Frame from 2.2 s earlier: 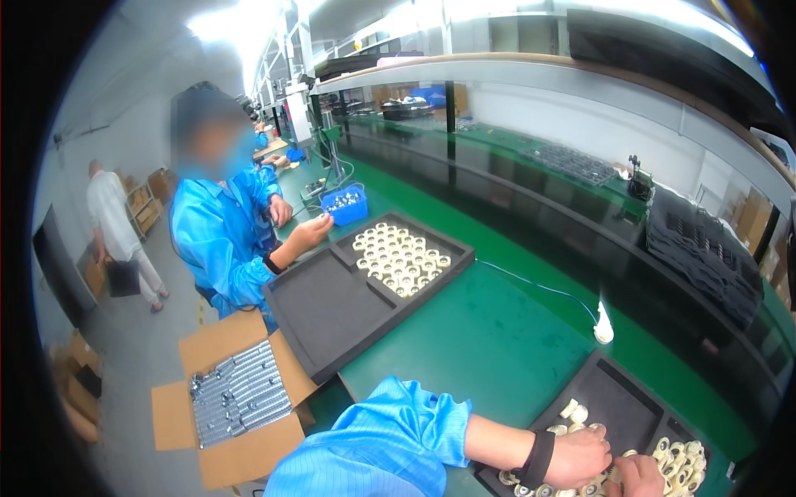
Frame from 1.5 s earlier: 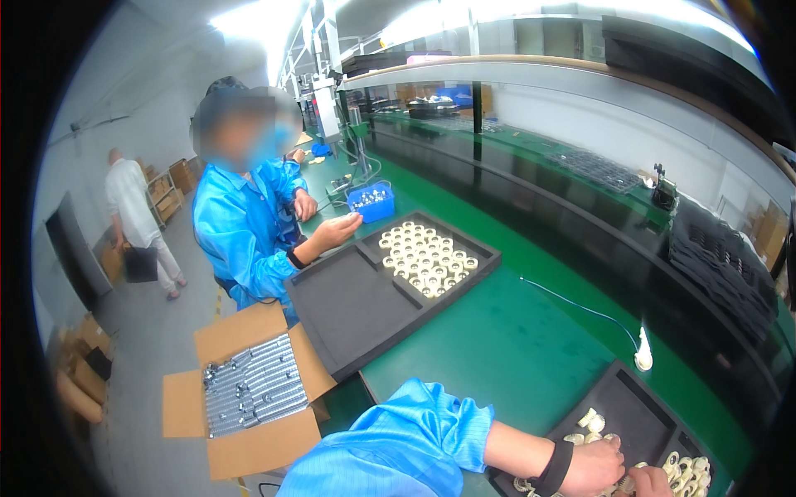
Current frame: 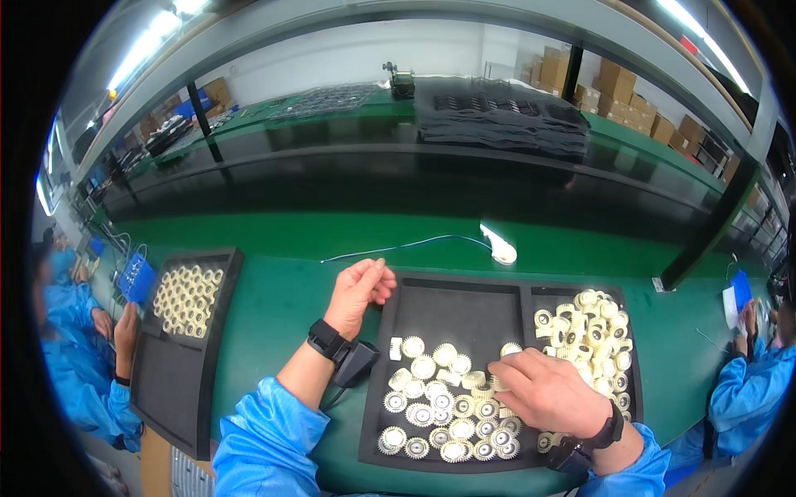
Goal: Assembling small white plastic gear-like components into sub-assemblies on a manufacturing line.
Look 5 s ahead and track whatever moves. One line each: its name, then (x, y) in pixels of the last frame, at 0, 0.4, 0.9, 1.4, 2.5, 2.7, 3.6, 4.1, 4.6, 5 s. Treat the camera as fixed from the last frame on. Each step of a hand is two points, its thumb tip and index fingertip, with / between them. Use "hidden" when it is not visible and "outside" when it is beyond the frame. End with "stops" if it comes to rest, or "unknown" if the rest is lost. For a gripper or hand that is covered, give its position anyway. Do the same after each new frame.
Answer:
left hand: (381, 262)/(391, 277) (358, 255)/(363, 257) (419, 302)/(419, 262) (429, 301)/(429, 257) (422, 276)/(425, 257) stops
right hand: (506, 395)/(502, 370) (505, 391)/(499, 372) (513, 395)/(501, 371) (516, 394)/(508, 366) (520, 375)/(509, 351) (520, 378)/(509, 353) (510, 392)/(503, 365) (508, 395)/(500, 368) (511, 391)/(500, 366) (513, 385)/(503, 361)

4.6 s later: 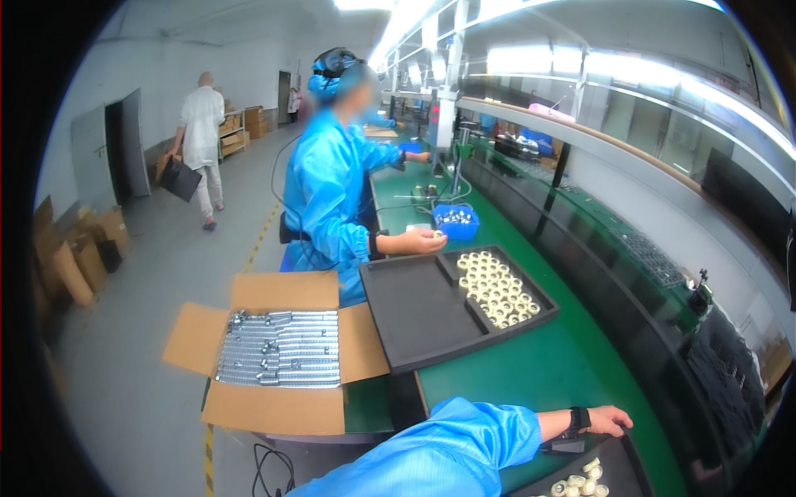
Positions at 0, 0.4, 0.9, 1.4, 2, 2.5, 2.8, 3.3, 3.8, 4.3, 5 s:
left hand: (619, 436)/(630, 427) (620, 437)/(630, 428) (615, 436)/(626, 429) (612, 437)/(625, 428) (612, 436)/(626, 429) (614, 435)/(626, 429) (612, 439)/(625, 433) (609, 428)/(621, 422) (606, 420)/(619, 412) (613, 435)/(627, 427) (609, 431)/(621, 424)

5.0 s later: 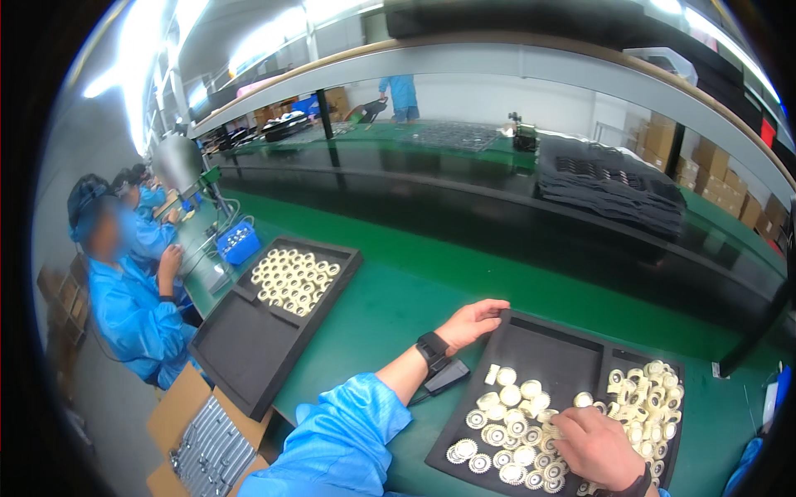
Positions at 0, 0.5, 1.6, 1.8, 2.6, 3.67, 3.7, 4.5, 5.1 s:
right hand: (559, 446)/(557, 424) (559, 443)/(557, 423) (554, 446)/(553, 427) (553, 446)/(553, 426) (559, 448)/(559, 425) (558, 448)/(556, 428) (558, 447)/(556, 427) (578, 434)/(570, 409) (616, 407)/(621, 375)

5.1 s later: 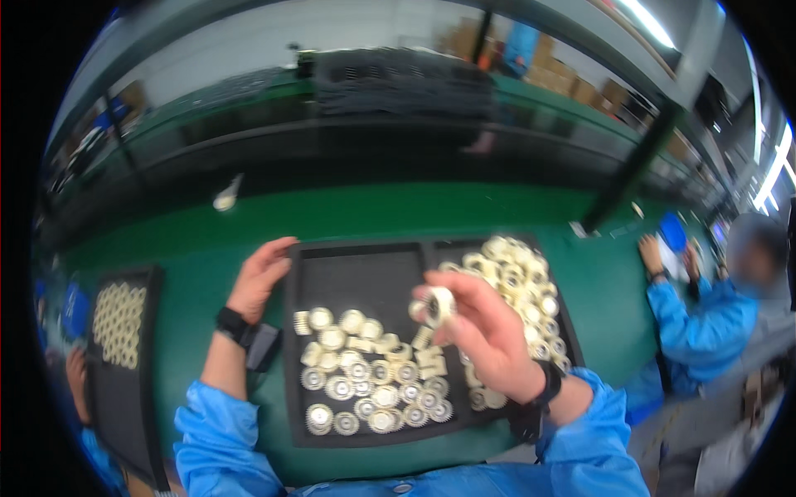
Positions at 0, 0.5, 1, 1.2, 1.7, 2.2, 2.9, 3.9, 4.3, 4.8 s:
white plastic gear with metal bearing: (438, 306) (458, 269) (418, 265) (392, 220) (493, 210) (714, 207) hidden (780, 332) (773, 318) (725, 249)
left hand: (293, 262)/(300, 240) (284, 265)/(291, 243) (329, 350)/(351, 311) (452, 399)/(468, 352) (417, 333)/(414, 317) (473, 286)/(487, 265) (616, 417)/(648, 369) (618, 426)/(602, 424) (573, 402)/(573, 390) (556, 445)/(550, 432)
right hand: (451, 316)/(439, 277) (484, 265)/(446, 253) (415, 282)/(424, 247) (391, 236)/(399, 205) (367, 220)/(372, 191) (732, 230)/(686, 135) unknown

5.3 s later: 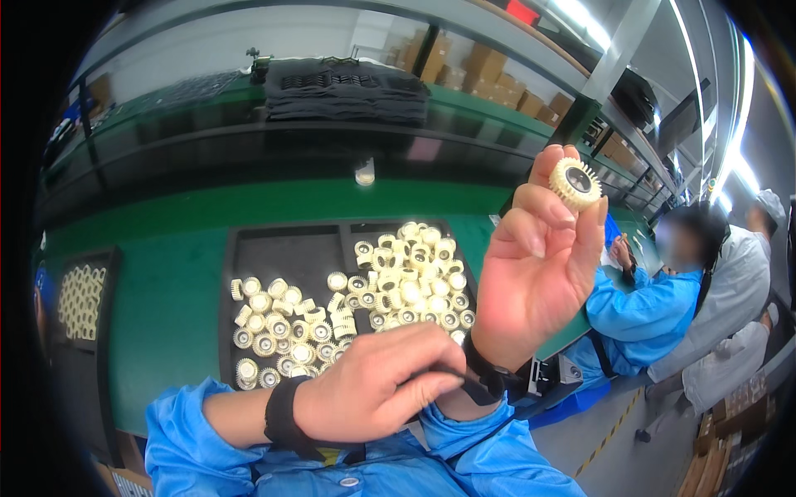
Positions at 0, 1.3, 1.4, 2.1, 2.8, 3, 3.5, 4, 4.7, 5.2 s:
white plastic gear with metal bearing: (576, 183) (373, 245) (321, 270) hidden hidden hidden (339, 263) (335, 273) (329, 259) (318, 252)
left hand: (452, 384)/(453, 373) (325, 206)/(331, 201) (302, 200)/(307, 196) (345, 252)/(335, 239) (376, 258)/(375, 256) (380, 269)/(380, 274) (274, 212)/(290, 220) (204, 222)/(211, 221) (209, 229)/(215, 226) (205, 231)/(210, 228)
right hand: (610, 211)/(577, 150) (374, 216)/(362, 221) (319, 255)/(329, 261) (287, 285)/(271, 273) (272, 312)/(251, 300) (274, 331)/(246, 305) (315, 270)/(310, 246) (331, 277)/(323, 258) (340, 250)/(316, 252) (332, 254)/(315, 237)

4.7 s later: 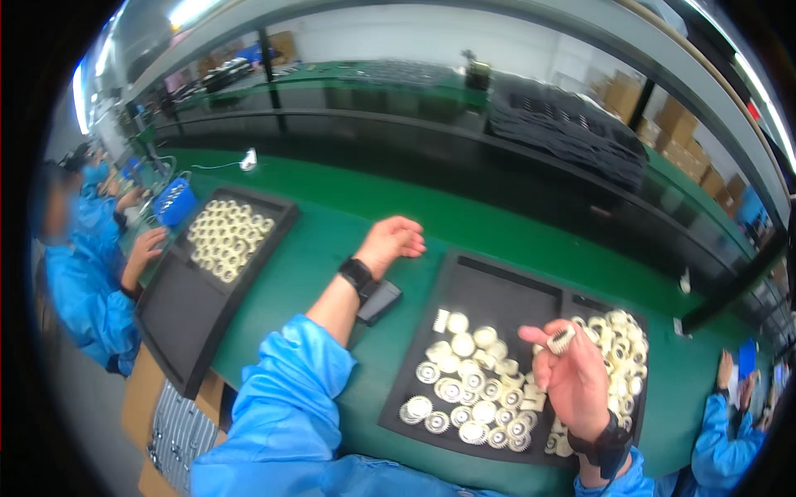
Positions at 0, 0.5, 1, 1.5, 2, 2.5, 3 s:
white plastic gear with metal bearing: (561, 339) (553, 328) (548, 350) (542, 352) (540, 353) (552, 349) hidden
left hand: (412, 232)/(419, 230) (407, 232)/(413, 230) (420, 232)/(427, 230) (421, 233)/(427, 232) (384, 202)/(381, 195) (313, 170)/(293, 164) (366, 168)/(353, 162)
right hand: (577, 336)/(549, 325) (570, 339)/(552, 307) (556, 356)/(543, 330) (549, 355)/(536, 331) (550, 358)/(536, 332) (560, 352)/(544, 329) (556, 348)/(545, 326)

